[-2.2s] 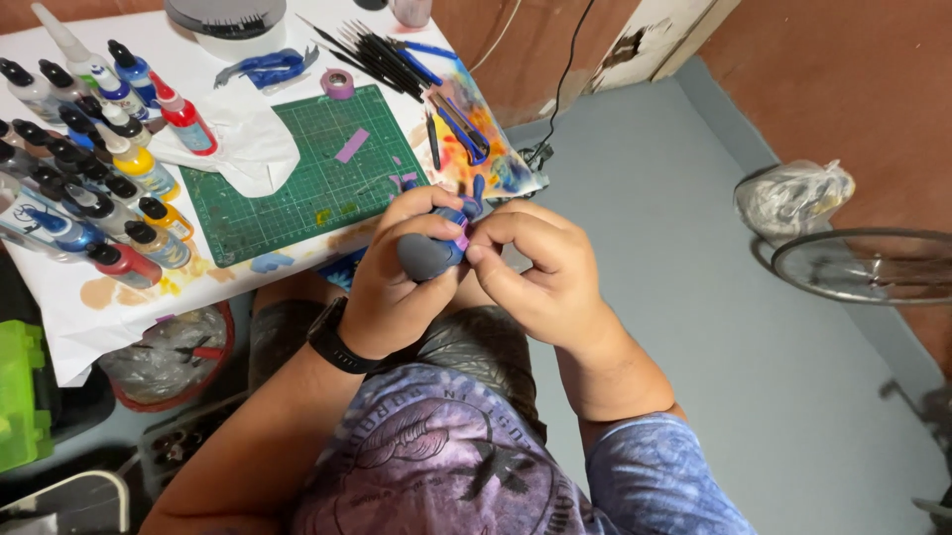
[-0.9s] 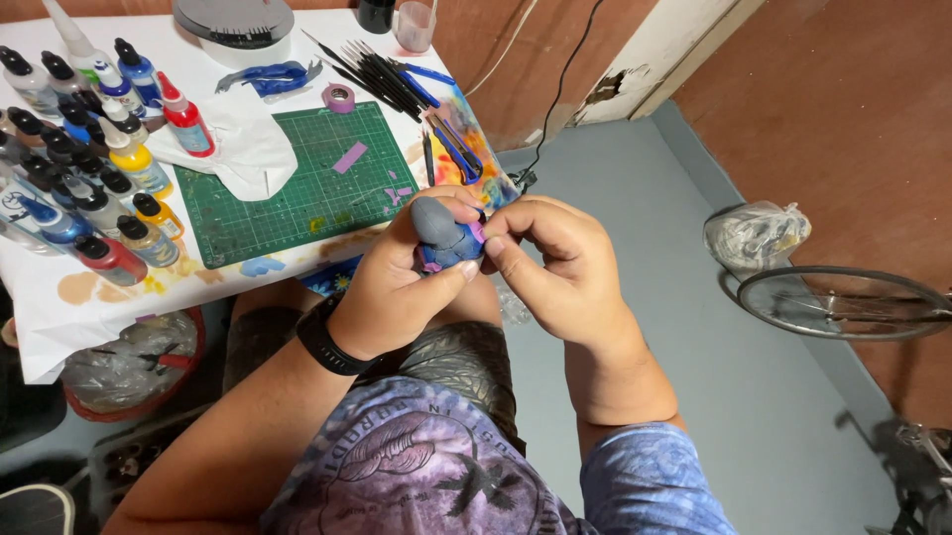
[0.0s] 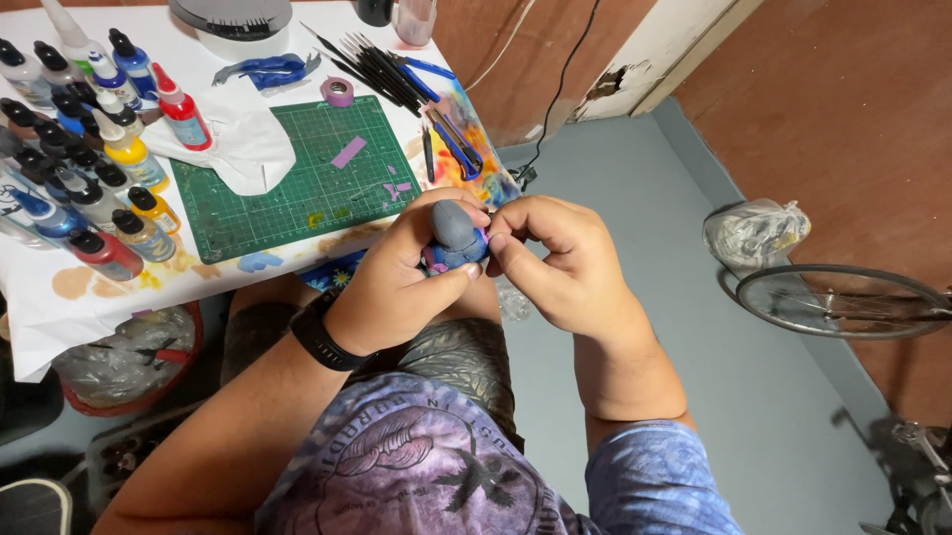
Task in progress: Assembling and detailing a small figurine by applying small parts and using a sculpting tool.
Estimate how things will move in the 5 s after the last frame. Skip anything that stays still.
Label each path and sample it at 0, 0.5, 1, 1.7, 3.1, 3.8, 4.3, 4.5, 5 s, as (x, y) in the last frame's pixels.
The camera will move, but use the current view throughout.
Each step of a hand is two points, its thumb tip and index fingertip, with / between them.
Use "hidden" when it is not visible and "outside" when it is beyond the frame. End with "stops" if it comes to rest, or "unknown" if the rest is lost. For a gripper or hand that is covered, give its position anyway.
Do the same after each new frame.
blue and gray figurine with purple masking tape: (455, 247) (453, 246) (454, 247) (454, 243) (458, 261) (465, 284) (467, 286) (465, 283) (450, 272)
left hand: (474, 259)/(481, 213) (471, 264)/(480, 218) (466, 269)/(479, 227) (472, 268)/(482, 215) (472, 282)/(488, 236) (479, 304)/(497, 262) (478, 303)/(499, 263) (472, 287)/(499, 258) (468, 290)/(496, 261)

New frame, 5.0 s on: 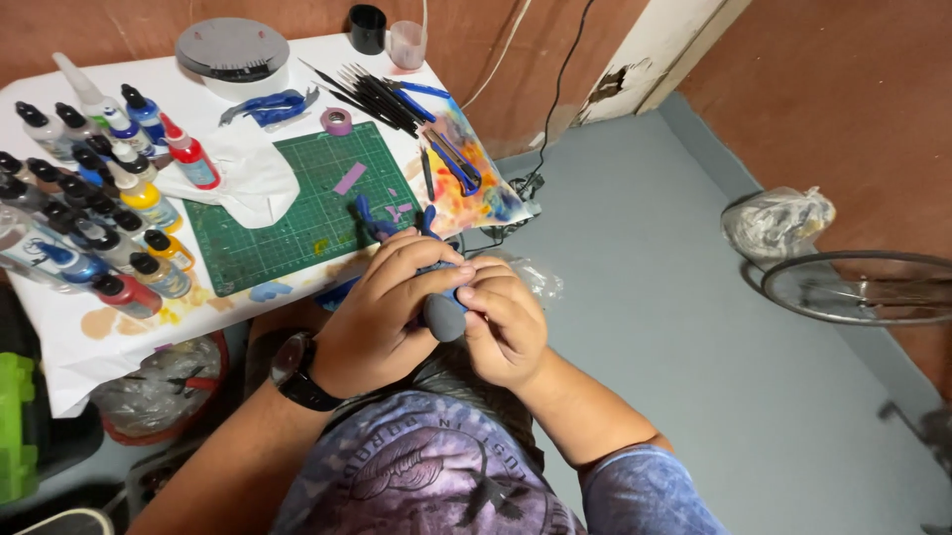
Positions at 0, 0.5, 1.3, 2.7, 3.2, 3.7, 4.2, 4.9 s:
blue and gray figurine with purple masking tape: (434, 282) (347, 260) (304, 332) (308, 355) (301, 343) (333, 314) (366, 302) (336, 290)
small strip of purple masking tape: (355, 171) (355, 171) (355, 171) (362, 174) (352, 138) (394, 229) (392, 123) (483, 243)
left hand: (454, 300)/(476, 271) (387, 311)/(415, 306) (298, 402)/(306, 351) (325, 385)/(310, 328) (318, 367)/(310, 311) (275, 259)/(316, 222) (365, 221)/(415, 232) (395, 283)/(387, 237)
right hand: (468, 312)/(457, 289) (450, 257)/(450, 248) (380, 174)/(367, 170) (373, 163)/(376, 167) (375, 134)/(370, 139) (407, 266)/(409, 233) (408, 213)/(401, 125) (444, 294)/(495, 249)

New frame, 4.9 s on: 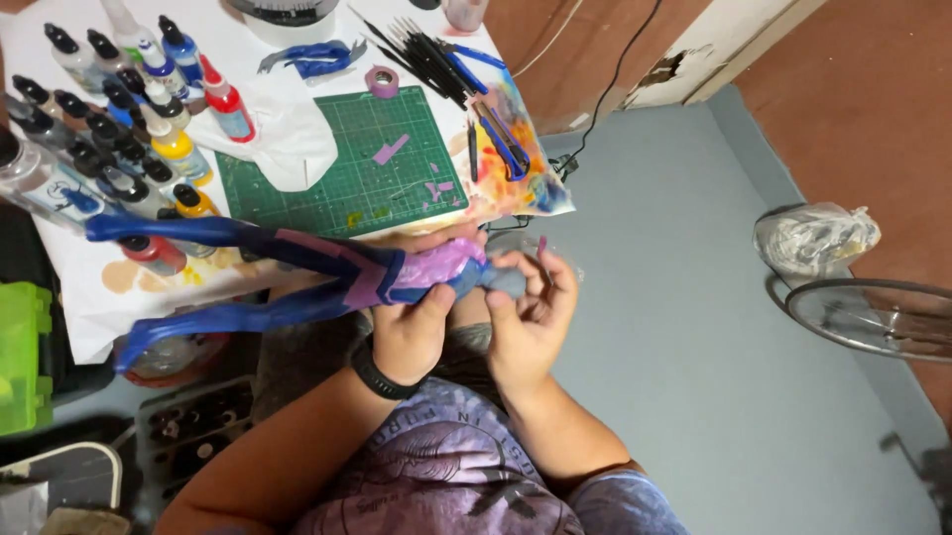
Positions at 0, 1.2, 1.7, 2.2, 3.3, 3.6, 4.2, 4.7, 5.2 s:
blue and gray figurine with purple masking tape: (387, 276) (440, 225) (439, 252) (445, 253) (439, 252) (434, 252) (453, 263) (446, 263) (420, 234)
small strip of purple masking tape: (543, 244) (509, 259) (504, 254) (501, 252) (497, 266) (495, 264) (500, 281) (497, 286) (483, 315)
left hand: (451, 279)/(446, 228) (457, 264)/(470, 253) (462, 309)/(487, 257) (463, 312)/(489, 261) (457, 300)/(476, 269) (453, 302)/(472, 263) (491, 316)/(479, 319) (469, 317)/(472, 312) (445, 271)/(451, 267)
right hand: (494, 291)/(552, 249) (555, 284)/(520, 273) (549, 292)/(511, 268) (541, 294)/(505, 271) (551, 288)/(505, 276) (549, 287)/(501, 271) (504, 271)/(505, 267) (499, 273)/(503, 286) (486, 317)/(496, 317)

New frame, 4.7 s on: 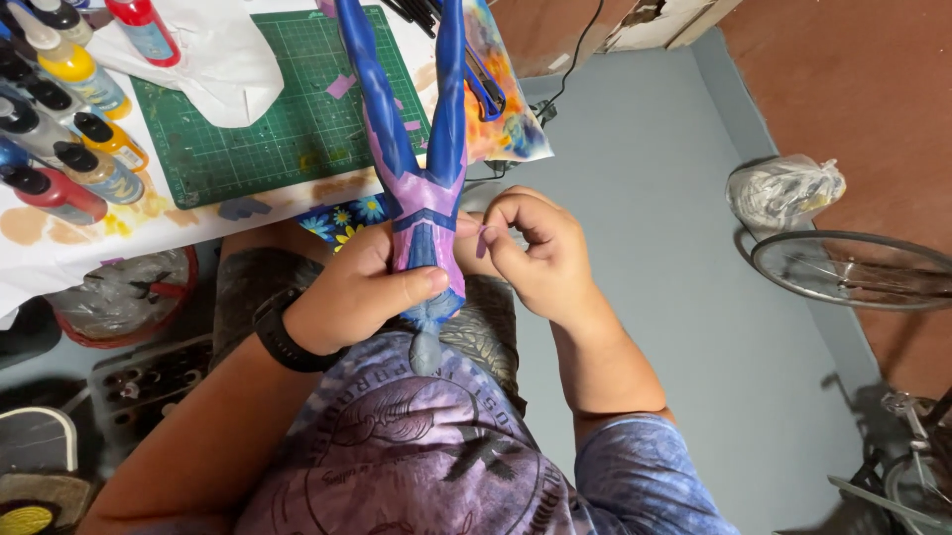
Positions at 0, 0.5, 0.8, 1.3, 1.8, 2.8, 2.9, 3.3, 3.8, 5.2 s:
blue and gray figurine with purple masking tape: (424, 217) (392, 183) (393, 180) (393, 182) (397, 181) (398, 181) (397, 181) (397, 178) (400, 175) (393, 190)
small strip of purple masking tape: (482, 242) (468, 276) (472, 269) stops
left hand: (450, 278)/(454, 272) (422, 225)/(430, 221) (431, 219)/(427, 218) (432, 215)/(427, 218) (436, 219)/(433, 221) (440, 220)/(441, 218) (441, 220)/(441, 219) (440, 214)/(441, 207) (436, 208)/(437, 202) (432, 237)/(432, 227)
right hand: (484, 228)/(489, 243) (469, 278)/(481, 277) (466, 271)/(482, 270) (459, 270)/(479, 270) (459, 269)/(480, 270) (453, 267)/(478, 268) (455, 266)/(478, 267) (451, 262)/(474, 262) (444, 269)/(470, 263) (448, 275)/(473, 270)

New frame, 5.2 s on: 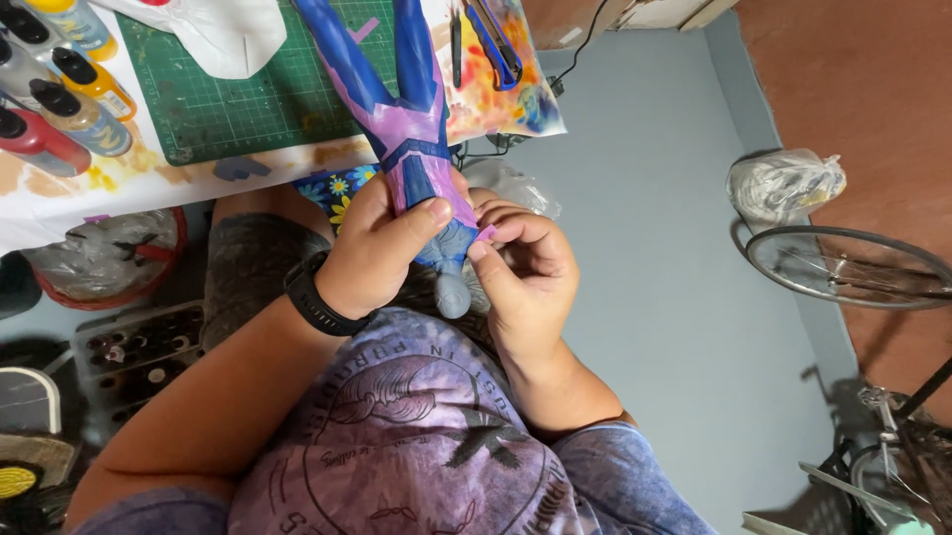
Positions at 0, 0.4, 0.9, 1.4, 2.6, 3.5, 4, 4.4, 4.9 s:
blue and gray figurine with purple masking tape: (414, 152) (416, 141) (423, 143) (429, 152) (436, 158) (455, 162) (462, 162) (463, 169) (458, 175)
small strip of purple masking tape: (485, 235) (483, 226) (486, 230) hidden (494, 227) (500, 242) (495, 242) (498, 246) (493, 255)
left hand: (453, 203)/(453, 193) (443, 186)/(456, 178) (461, 192)/(456, 180) (466, 205)/(465, 191) (474, 211)/(464, 199) (490, 221)/(493, 212) (488, 220)/(492, 209) (494, 231)/(493, 226) (488, 230)/(471, 237)
right hand: (465, 245)/(491, 241) (468, 233)/(510, 199) (467, 237)/(511, 186) (470, 240)/(503, 183) (478, 233)/(503, 206) (503, 238)/(525, 206) (503, 240)/(537, 210) (507, 240)/(536, 211) (497, 243)/(534, 210)

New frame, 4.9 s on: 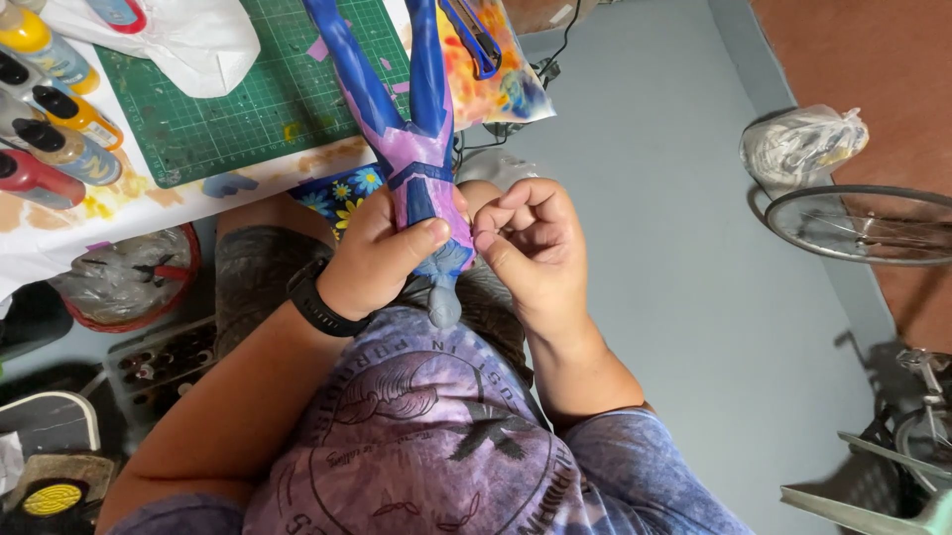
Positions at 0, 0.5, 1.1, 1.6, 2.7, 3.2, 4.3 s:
blue and gray figurine with purple masking tape: (419, 172) (411, 158) (409, 162) (412, 163) (443, 193) (433, 165) (426, 208)
left hand: (456, 225)/(440, 233) (454, 210)/(439, 211) (449, 213)/(437, 206) (456, 215)/(445, 208) (473, 251)/(463, 240) (461, 210)/(465, 213) (460, 270)/(466, 248)
right hand: (475, 238)/(508, 201) (476, 236)/(519, 215) (469, 239)/(519, 217) (464, 245)/(517, 214) (481, 238)/(512, 182) (487, 237)/(511, 197) (481, 280)/(506, 240)

